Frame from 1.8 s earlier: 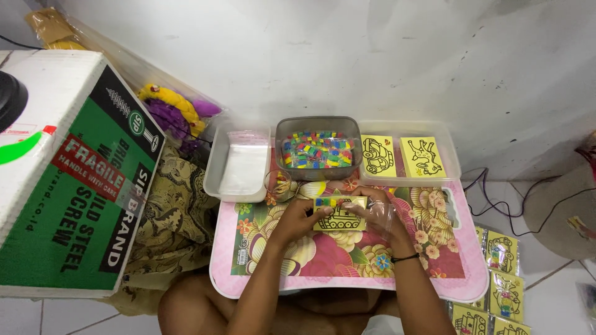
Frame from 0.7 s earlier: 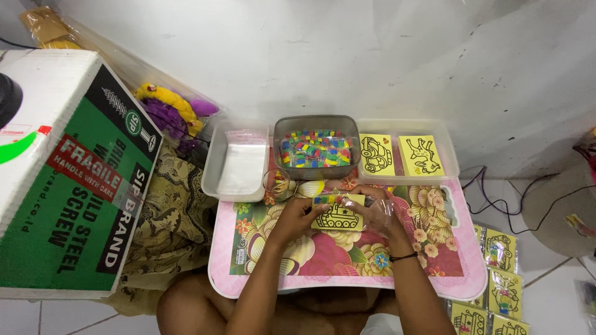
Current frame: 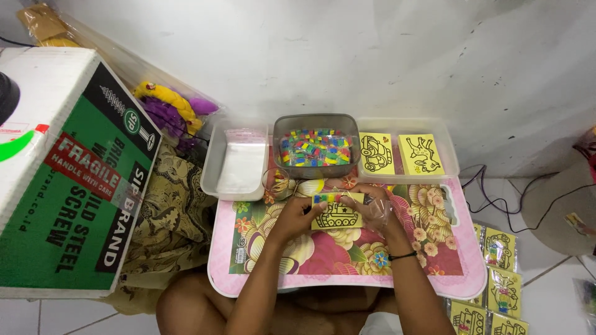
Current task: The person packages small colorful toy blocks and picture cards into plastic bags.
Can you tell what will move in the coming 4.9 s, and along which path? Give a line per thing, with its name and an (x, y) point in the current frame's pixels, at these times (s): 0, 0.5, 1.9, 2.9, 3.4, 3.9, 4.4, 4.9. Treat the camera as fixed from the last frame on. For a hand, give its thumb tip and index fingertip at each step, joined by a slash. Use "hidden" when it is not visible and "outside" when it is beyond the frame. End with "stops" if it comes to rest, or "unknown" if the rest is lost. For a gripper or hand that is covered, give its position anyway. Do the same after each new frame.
left hand: (327, 206)/(320, 218) (317, 196)/(321, 206) (320, 196)/(319, 210) (319, 196)/(319, 208) (318, 194)/(317, 207) (321, 195)/(316, 208) (316, 200)/(319, 196) (316, 198)/(319, 194)
right hand: (342, 200)/(345, 201) (352, 199)/(353, 203) (353, 200)/(355, 204) (352, 202)/(353, 199) (388, 174)/(379, 186) (341, 169)/(335, 166) (296, 190)/(280, 178) (289, 182)/(287, 180)

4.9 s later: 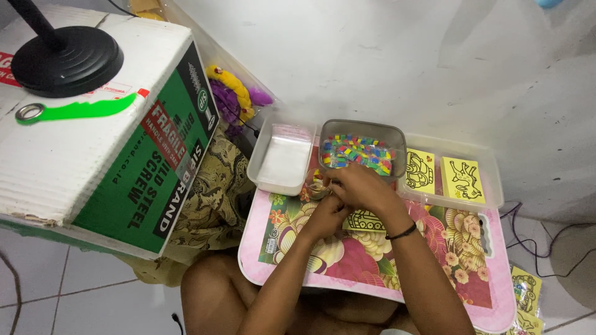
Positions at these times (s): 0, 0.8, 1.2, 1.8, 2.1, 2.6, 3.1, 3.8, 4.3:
left hand: (351, 208)/(355, 204) (356, 206)/(351, 218) (361, 207)/(360, 217) stops
right hand: (332, 187)/(329, 185) (439, 207)/(444, 214) (437, 216)/(444, 217) (436, 216)/(441, 219) (445, 215)/(447, 215) (448, 215)/(451, 216) (439, 217)/(444, 217) (437, 216)/(440, 218) (438, 226)/(433, 218)

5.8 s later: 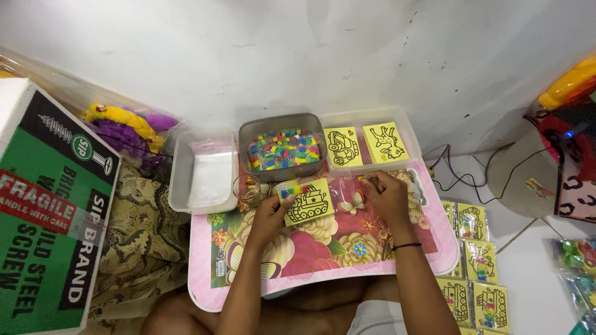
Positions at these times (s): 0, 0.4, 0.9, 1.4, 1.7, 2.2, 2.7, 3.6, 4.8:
left hand: (292, 197)/(297, 206) (292, 197)/(296, 206) (291, 196)/(296, 205) (286, 196)/(293, 204) (284, 197)/(292, 204) (285, 198)/(292, 207) (290, 199)/(291, 214) (298, 212)/(297, 203) (296, 209)/(298, 203)
right hand: (364, 182)/(367, 179) (365, 180)/(369, 178) (365, 180)/(368, 178) (365, 177)/(367, 173) (360, 180)/(361, 180) (338, 197)/(337, 192) (323, 212)/(324, 208) (326, 209)/(325, 203) (326, 204)/(315, 198)

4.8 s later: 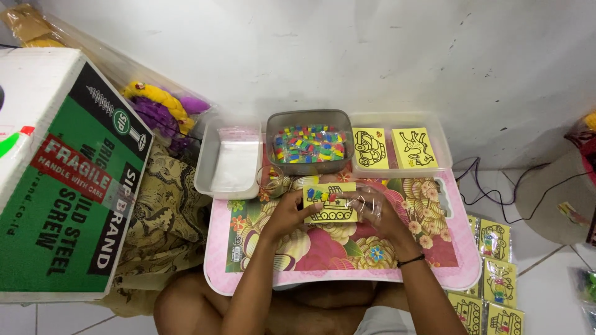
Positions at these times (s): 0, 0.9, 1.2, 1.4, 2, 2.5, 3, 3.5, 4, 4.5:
clear plastic bag with yellow tank picture card and colorful blocks: (331, 203) (330, 201) (328, 200) (329, 200) (332, 193) (352, 199) (341, 204) (333, 198) (331, 197) (338, 195)
left hand: (321, 205)/(322, 199) (320, 204)/(321, 198) (319, 203)/(320, 197) (320, 203)/(321, 198) (329, 206)/(328, 202) (331, 206)/(335, 202) (344, 213)/(338, 184) (341, 201)/(327, 182) (341, 200)/(327, 183) (330, 199)/(324, 181)
right hand: (351, 204)/(340, 196) (370, 191)/(354, 191) (374, 191)/(368, 188) (382, 188)/(380, 192) (367, 201)/(358, 197) (371, 192)/(366, 193) (357, 197)/(357, 204) (348, 211)/(347, 197) (344, 211)/(345, 197) (355, 201)/(357, 195)

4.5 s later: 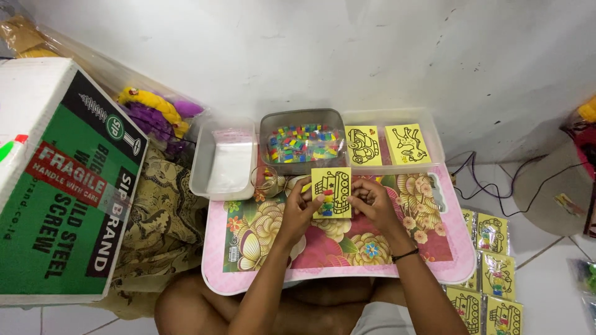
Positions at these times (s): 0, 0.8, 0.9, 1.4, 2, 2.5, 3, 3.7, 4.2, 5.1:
clear plastic bag with yellow tank picture card and colorful blocks: (332, 193) (329, 196) (328, 195) (328, 195) (334, 203) (332, 212) (333, 213) (334, 215) (337, 214) (338, 209)
left hand: (323, 196)/(318, 179) (321, 200)/(317, 185) (322, 200)/(317, 184) (321, 199)/(315, 183) (322, 201)/(317, 185) (311, 194)/(304, 178) (313, 196)/(316, 186) (312, 193)/(313, 196) (316, 196)/(314, 193) (329, 211)/(330, 198)
right hand: (348, 198)/(350, 192) (343, 211)/(344, 188) (340, 212)/(344, 182) (339, 209)/(346, 176) (346, 201)/(359, 163) (348, 202)/(348, 176) (350, 201)/(347, 190) (354, 193)/(351, 195) (354, 191)/(350, 190) (351, 189)/(354, 189)

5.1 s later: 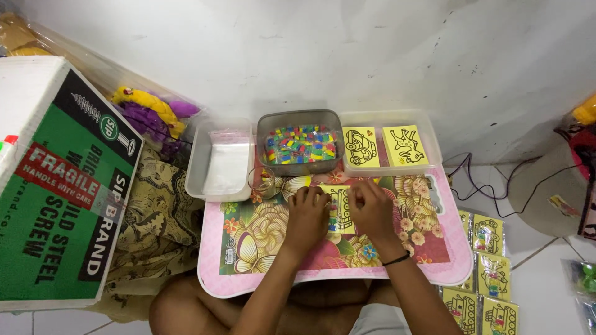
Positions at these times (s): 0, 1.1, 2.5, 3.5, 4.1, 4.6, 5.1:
clear plastic bag with yellow tank picture card and colorful blocks: (337, 209) (335, 211) (340, 205) (516, 234) (550, 307) outside outside
left hand: (328, 211)/(329, 198) (329, 210)/(326, 186) (317, 195)/(310, 180) (331, 209)/(327, 199) (329, 210)/(326, 200) (328, 205)/(325, 194) (328, 203)/(325, 193)
right hand: (350, 189)/(354, 190) (334, 212)/(335, 188) (354, 193)/(360, 176) (546, 230)/(551, 224) (568, 301)/(579, 291) outside outside

